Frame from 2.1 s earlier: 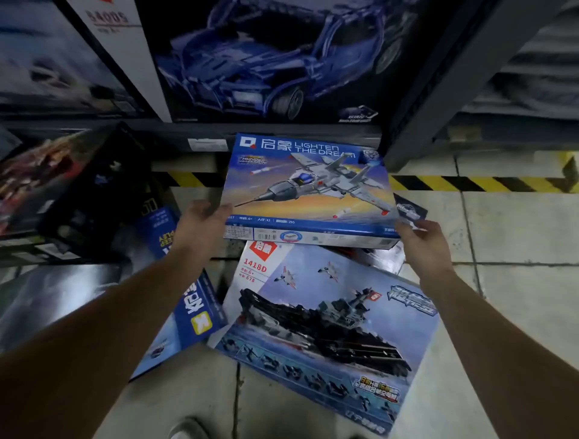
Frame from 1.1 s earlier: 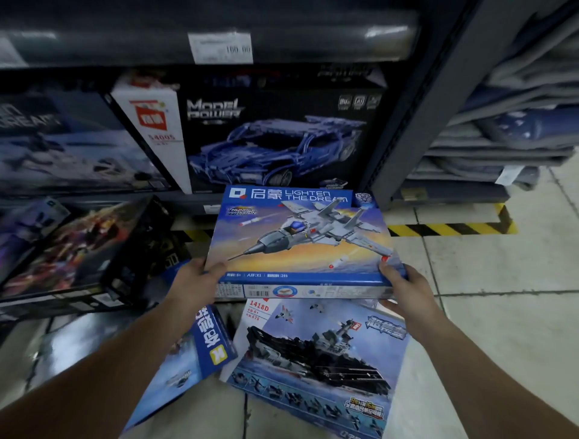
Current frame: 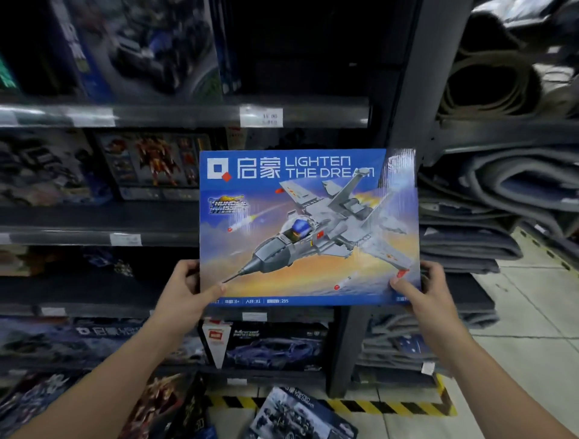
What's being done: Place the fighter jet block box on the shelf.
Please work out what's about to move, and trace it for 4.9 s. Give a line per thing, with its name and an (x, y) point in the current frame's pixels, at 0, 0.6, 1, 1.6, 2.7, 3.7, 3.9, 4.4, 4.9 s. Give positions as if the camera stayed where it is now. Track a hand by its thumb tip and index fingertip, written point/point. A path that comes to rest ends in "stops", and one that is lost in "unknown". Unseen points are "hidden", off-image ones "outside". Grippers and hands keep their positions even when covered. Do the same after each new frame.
blue fighter jet block box: (309, 228) (284, 120) (249, 16) outside (280, 30) (281, 33) (277, 24) (256, 17) (256, 17)
left hand: (224, 286)/(210, 266) (197, 198)/(173, 152) (171, 100)/(145, 59) (185, 47)/(154, 8) (223, 75)/(198, 52) (221, 81)/(200, 54) (209, 73)/(188, 47) (205, 112)/(196, 83) (244, 234)/(240, 216)
right hand: (391, 277)/(408, 263) (377, 175)/(407, 154) (352, 79)/(387, 62) (358, 16)/(377, 11) (348, 41)/(358, 59) (344, 64)/(368, 64) (341, 59)/(362, 53) (315, 101)/(334, 85) (319, 248)/(330, 236)

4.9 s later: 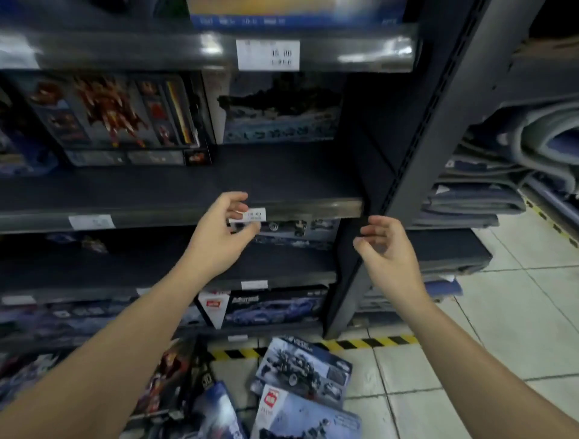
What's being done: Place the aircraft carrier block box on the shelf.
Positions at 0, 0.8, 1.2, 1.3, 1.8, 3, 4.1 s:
aircraft carrier block box: (306, 419) (306, 419) (306, 419) (309, 420) (310, 420) (322, 362) (258, 255)
left hand: (258, 220)/(249, 194) (278, 403)/(270, 392) (272, 414)/(259, 402) (270, 414)/(255, 402) (272, 418)/(263, 407) (269, 356)/(258, 347) (163, 241)/(123, 231)
right hand: (357, 234)/(367, 216) (339, 419)/(343, 409) outside outside outside (358, 365)/(374, 354) (354, 238)/(381, 215)

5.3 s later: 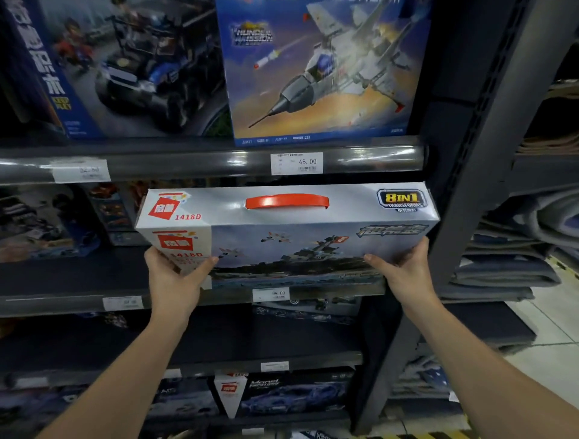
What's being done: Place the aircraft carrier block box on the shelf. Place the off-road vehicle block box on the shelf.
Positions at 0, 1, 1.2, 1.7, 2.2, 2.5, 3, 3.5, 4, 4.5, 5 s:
aircraft carrier block box: (289, 249) (288, 241) (287, 243) (290, 239) (289, 224) (294, 223) (297, 220) (302, 221) stops
left hand: (214, 259)/(174, 241) (231, 239)/(198, 226) (229, 242)/(196, 226) (232, 238)/(200, 226) (235, 216)/(207, 209) (241, 210)/(215, 202) (244, 216)/(220, 205) (233, 248)/(204, 239) (270, 375)/(257, 360) outside outside
right hand: (365, 258)/(396, 229) (358, 236)/(387, 216) (357, 238)/(385, 217) (355, 235)/(381, 214) (351, 215)/(375, 199) (354, 209)/(378, 195) (356, 203)/(380, 202) (360, 245)/(387, 242) (373, 385)/(389, 379) outside outside

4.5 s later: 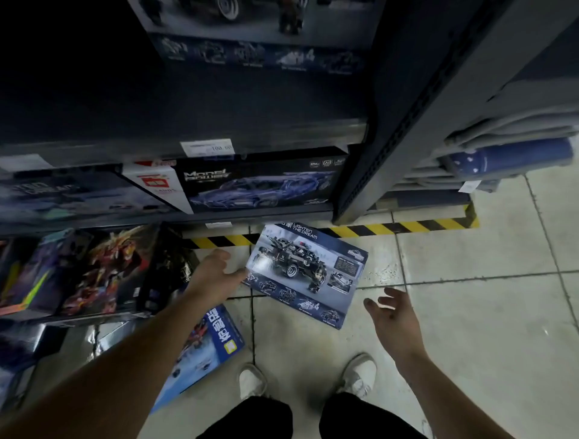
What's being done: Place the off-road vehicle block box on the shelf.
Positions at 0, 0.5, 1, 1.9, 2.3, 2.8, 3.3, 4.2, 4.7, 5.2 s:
off-road police vehicle block box: (305, 272) (305, 272) (305, 273) (311, 292) (317, 290) (305, 257) (251, 213) (242, 131) (248, 75) (266, 59)
left hand: (247, 270)/(229, 260) (265, 271)/(261, 267) (274, 258)/(257, 244) (275, 281)/(254, 266) (263, 280)/(239, 265) (207, 263)/(164, 233) (98, 242)/(35, 202) (102, 149)/(46, 130) (96, 57)/(39, 43) (125, 28)/outside
right hand: (365, 300)/(382, 292) (345, 293)/(361, 289) (333, 284)/(349, 287) (349, 305)/(367, 308) (369, 308)/(392, 307) (389, 292)/(435, 270) (350, 257)/(428, 212) (309, 126)/(385, 76) (314, 32)/outside outside

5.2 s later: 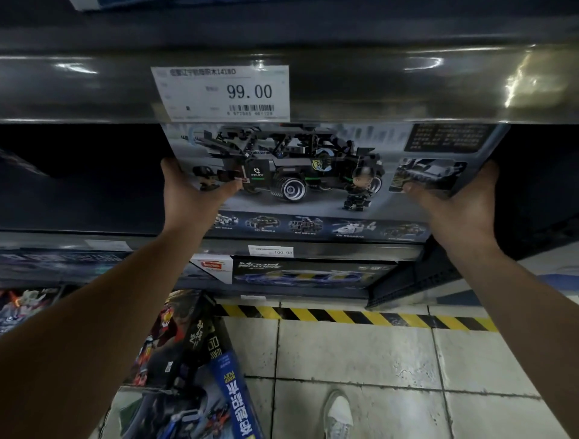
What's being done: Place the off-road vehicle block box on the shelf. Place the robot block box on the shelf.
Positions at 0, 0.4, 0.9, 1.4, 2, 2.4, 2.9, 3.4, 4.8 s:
off-road police vehicle block box: (326, 174) (327, 173) (326, 170) (324, 173) (336, 180) stops
left hand: (238, 183)/(193, 156) (254, 187)/(209, 163) (257, 191)/(208, 171) (256, 203)/(202, 177) (223, 229)/(175, 202) (163, 263)/(138, 242) (57, 362)/(41, 354) outside (65, 386)/(60, 391)
right hand: (403, 178)/(466, 157) (413, 184)/(481, 157) (417, 188)/(483, 161) (414, 203)/(466, 194) (374, 224)/(415, 201) (294, 247)/(323, 218) (187, 317)/(203, 288) (62, 412)/(80, 382) (145, 388)/(157, 382)

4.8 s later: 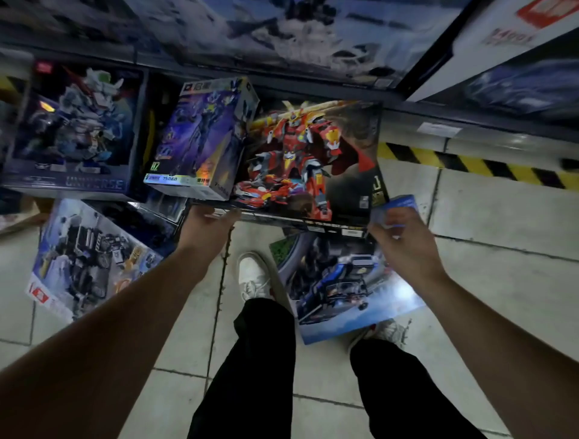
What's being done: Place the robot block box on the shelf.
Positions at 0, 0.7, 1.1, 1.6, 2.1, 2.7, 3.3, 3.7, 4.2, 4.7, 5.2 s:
purple holographic robot block box: (199, 136) (199, 134) (199, 133) (223, 137) (300, 117) outside hidden hidden hidden hidden hidden
left hand: (239, 207)/(221, 213) (195, 156)/(212, 184) (205, 163)/(211, 181) (224, 174)/(229, 186) (273, 196)/(269, 192) unknown
right hand: (369, 225)/(382, 219) (353, 179)/(382, 171) (347, 178)/(371, 175) (334, 166)/(353, 158) (309, 133)/(326, 128) outside unknown

